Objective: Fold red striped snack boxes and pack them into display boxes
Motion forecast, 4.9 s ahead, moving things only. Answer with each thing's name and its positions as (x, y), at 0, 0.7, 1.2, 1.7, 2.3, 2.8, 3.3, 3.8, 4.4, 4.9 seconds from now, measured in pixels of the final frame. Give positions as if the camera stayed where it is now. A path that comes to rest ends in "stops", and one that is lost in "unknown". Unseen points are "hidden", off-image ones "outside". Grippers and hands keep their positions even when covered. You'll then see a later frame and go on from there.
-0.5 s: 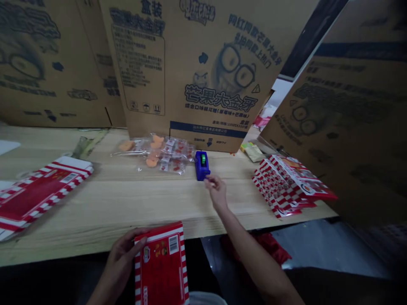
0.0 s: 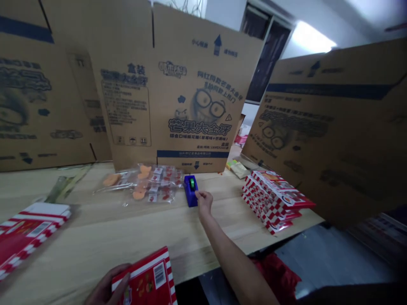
red striped snack box: outside outside (93, 286) (99, 263) (95, 276) (96, 272) (132, 278) (134, 274) outside outside
clear snack packet with orange candy: (118, 180) (118, 180) (118, 180) (118, 181) (87, 181) (167, 229) (186, 245) hidden hidden hidden

